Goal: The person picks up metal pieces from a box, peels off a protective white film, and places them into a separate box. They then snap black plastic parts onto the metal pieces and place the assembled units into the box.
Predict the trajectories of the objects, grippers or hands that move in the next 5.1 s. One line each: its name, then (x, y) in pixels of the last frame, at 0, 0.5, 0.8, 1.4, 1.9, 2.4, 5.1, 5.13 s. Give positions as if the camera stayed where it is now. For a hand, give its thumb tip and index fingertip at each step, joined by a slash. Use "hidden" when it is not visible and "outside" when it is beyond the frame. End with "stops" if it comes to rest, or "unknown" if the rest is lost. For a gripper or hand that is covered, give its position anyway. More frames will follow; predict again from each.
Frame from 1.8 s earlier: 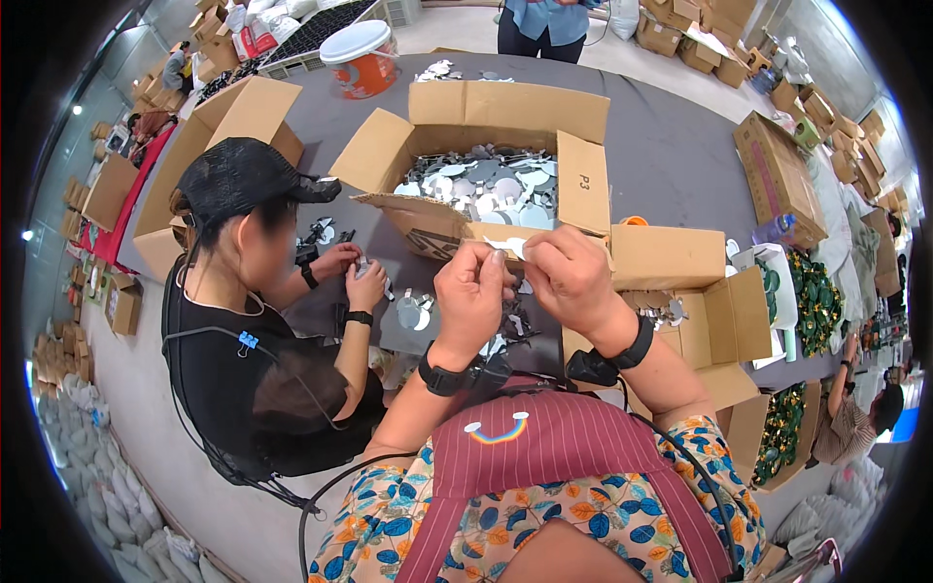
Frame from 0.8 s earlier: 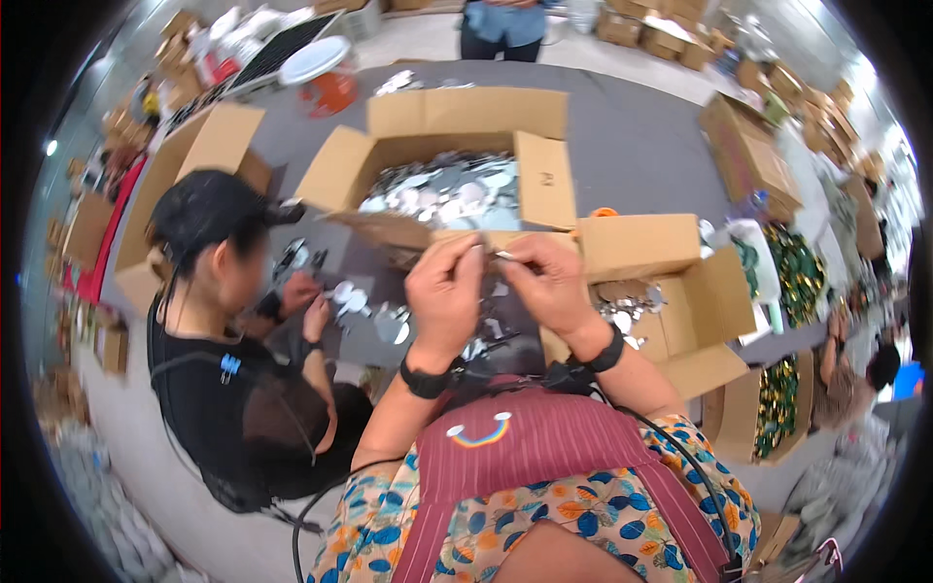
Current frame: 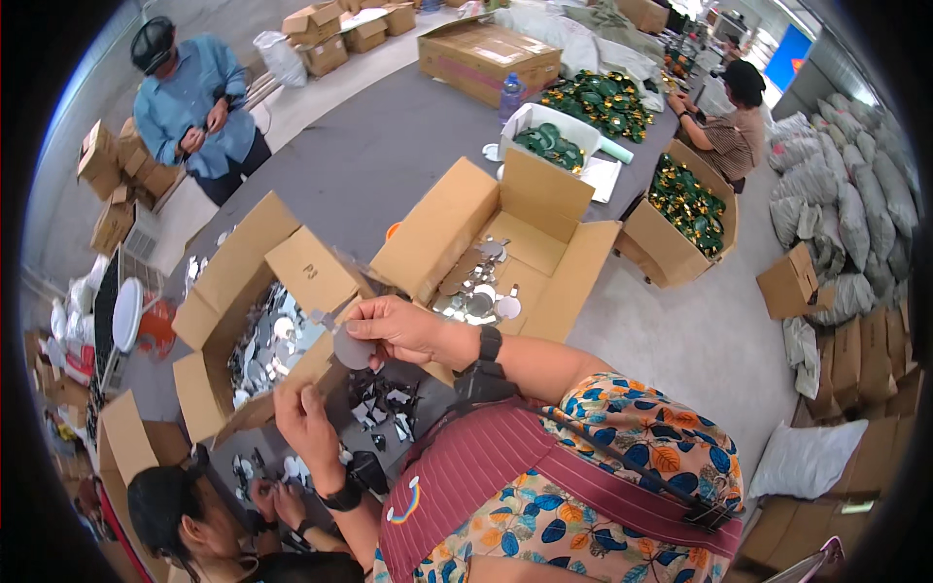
round metal piece with tab: (353, 345) (360, 398) (363, 407) (373, 402) (363, 395) (353, 363) (437, 358) (438, 356)
left hand: (316, 382)/(317, 386) (320, 363)/(327, 368) (329, 364)/(340, 374) (341, 368)/(340, 369) (336, 362)/(338, 351) (334, 356)/(333, 354) (434, 365)/(438, 384) (434, 364)/(439, 384)
right hand: (349, 325)/(345, 330) (354, 382)/(348, 397) (348, 375)/(339, 378) (352, 366)/(348, 373) (357, 358)/(351, 363) (355, 357)/(347, 350) (453, 346)/(450, 334) (455, 345)/(451, 335)

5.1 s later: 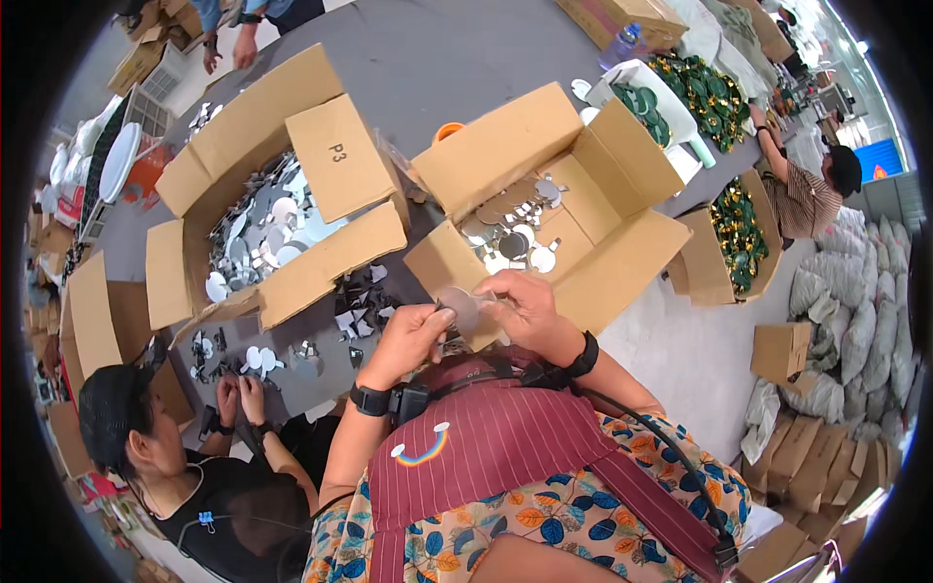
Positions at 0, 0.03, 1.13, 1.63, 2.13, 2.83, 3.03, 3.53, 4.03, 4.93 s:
round metal piece with tab: hidden hidden hidden hidden (266, 201) (296, 279) (307, 294) (297, 263) (302, 298) (304, 301)
left hand: (450, 314)/(447, 335) (451, 312)/(447, 335) (367, 312)/(362, 299) (357, 323)/(354, 318) (329, 345)/(331, 349) (307, 322)/(317, 332) (317, 333)/(332, 333) (309, 328)/(310, 330) (280, 325)/(286, 332) (301, 352)/(284, 341)
right hand: (483, 305)/(483, 290) (485, 303)/(483, 289) (311, 194)/(302, 186) (306, 256)/(296, 251) (263, 183)/(270, 188) (289, 263)/(289, 256) (300, 269)/(302, 268) (308, 254)/(302, 253) (310, 282)/(303, 286) (310, 283)/(306, 281)

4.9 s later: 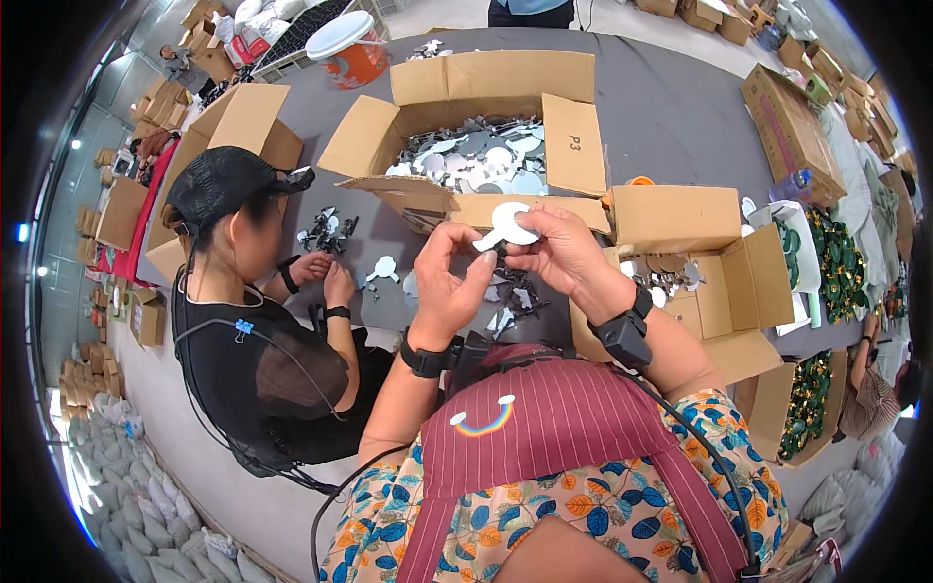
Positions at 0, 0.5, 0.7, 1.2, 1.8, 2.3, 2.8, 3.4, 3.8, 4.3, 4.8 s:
round metal piece with tab: (512, 223) (503, 223) (506, 228) (514, 244) (539, 270) (536, 270) (539, 274) (543, 266) (542, 267) (555, 246) (562, 253)
left hand: (484, 257)/(478, 239) (480, 242)/(476, 233) (474, 225)/(477, 229) (499, 211)/(502, 224) (516, 220)/(517, 222) (521, 220)/(525, 225) (525, 214)/(528, 225) (532, 219)/(534, 221) (534, 222)/(539, 220) (522, 221)/(534, 241) (565, 251)/(551, 258)
right hand: (524, 214)/(515, 213) (526, 212)/(515, 210) (514, 236)/(516, 208) (522, 224)/(521, 215) (536, 225)/(525, 232) (540, 226)/(527, 229) (542, 229)/(531, 230) (549, 223)/(537, 223) (549, 230)/(540, 225) (586, 218)/(580, 206) (572, 250)/(569, 231)

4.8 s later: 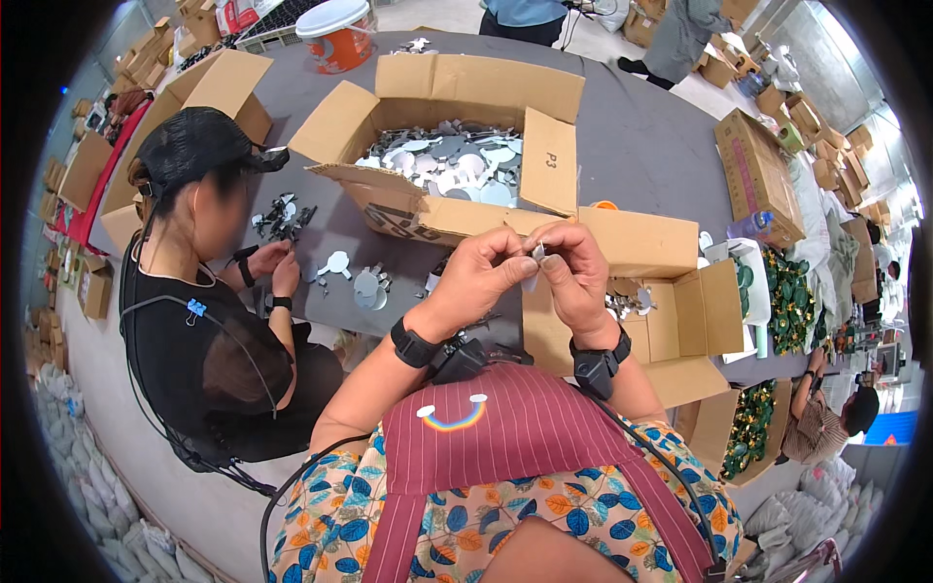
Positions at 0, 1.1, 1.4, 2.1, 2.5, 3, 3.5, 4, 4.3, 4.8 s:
round metal piece with tab: (534, 264) (540, 256) (545, 260) (535, 245) (562, 256) (593, 268) (597, 276) (608, 275) (616, 279) (626, 303)
left hand: (536, 262)/(520, 267) (541, 243)/(539, 234) (540, 247)/(546, 232) (519, 223)/(521, 217) (541, 225)/(530, 225) (586, 246)/(584, 245) (592, 259)/(587, 261) (589, 259)/(581, 278) (581, 269)/(566, 287) (511, 294)/(517, 297)
right hand: (544, 261)/(543, 242) (570, 263)/(570, 245) (566, 261)/(566, 243) (528, 276)/(541, 249) (543, 280)/(552, 257) (594, 284)/(607, 270) (608, 294)/(621, 274) (624, 286)/(632, 270) (651, 288)/(648, 277) (640, 310)/(643, 306)

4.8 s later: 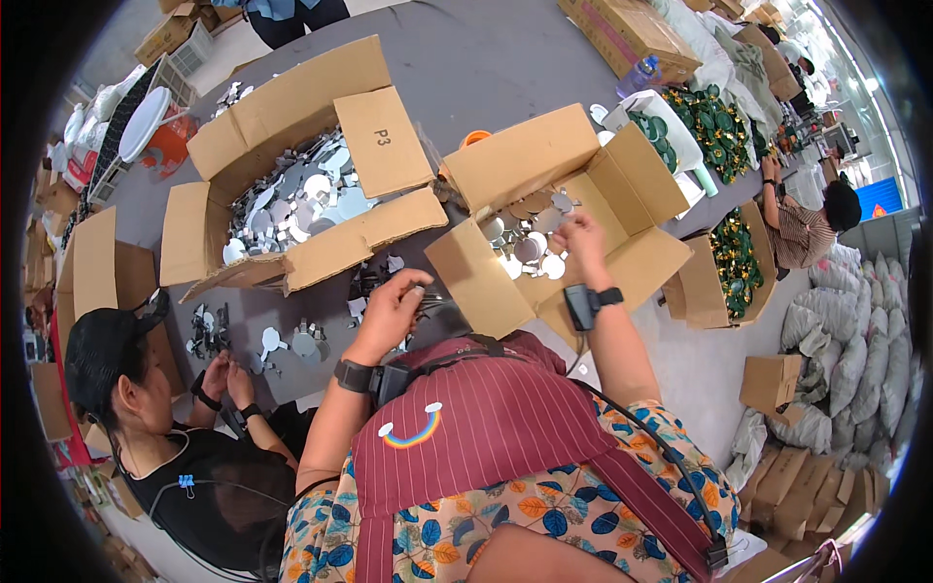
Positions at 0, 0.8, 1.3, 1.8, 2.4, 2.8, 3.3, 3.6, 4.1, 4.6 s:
round metal piece with tab: hidden hidden hidden (349, 161) (364, 259) (383, 271) (369, 287) (383, 288) (396, 271) (370, 253)
left hand: (421, 291)/(429, 291) (383, 299)/(377, 297) (357, 315)/(358, 321) (338, 285)/(338, 287) (318, 254)/(329, 267) (325, 286)/(328, 293) (347, 306)/(350, 307) (371, 301)/(373, 313) (359, 299)/(350, 298) (362, 276)/(355, 275)
right hand: (566, 221)/(567, 215) (341, 199)/(333, 197) (352, 174)/(356, 171) (351, 152)/(345, 146) (369, 235)/(354, 240) (387, 244)/(375, 242) (379, 268)/(370, 270) (383, 275)/(373, 275) (381, 255)/(373, 256) (388, 249)/(381, 234)

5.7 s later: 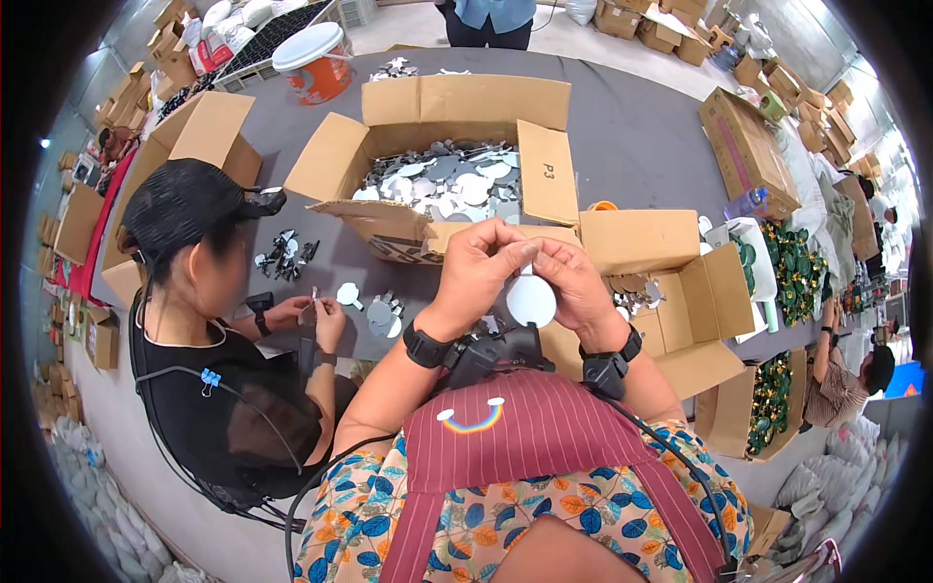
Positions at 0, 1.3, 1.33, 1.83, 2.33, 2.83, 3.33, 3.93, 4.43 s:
round metal piece with tab: (531, 299) (529, 276) (530, 271) (542, 257) (539, 251) (554, 247) (542, 258) (565, 261) (581, 263)
left hand: (531, 247)/(527, 249) (524, 240)/(528, 241) (521, 238)/(523, 241) (524, 241)/(524, 236) (537, 251)/(533, 242) (543, 246)/(543, 248) (539, 246)/(530, 250) (540, 266)/(556, 263) (554, 267)/(556, 285)
right hand: (538, 255)/(519, 255) (547, 253)/(537, 242) (551, 251)/(541, 241) (566, 252)/(558, 239) (565, 252)/(560, 239) (563, 258)/(561, 246) (561, 282)/(564, 260) (561, 282)/(558, 264) (608, 258)/(600, 246)

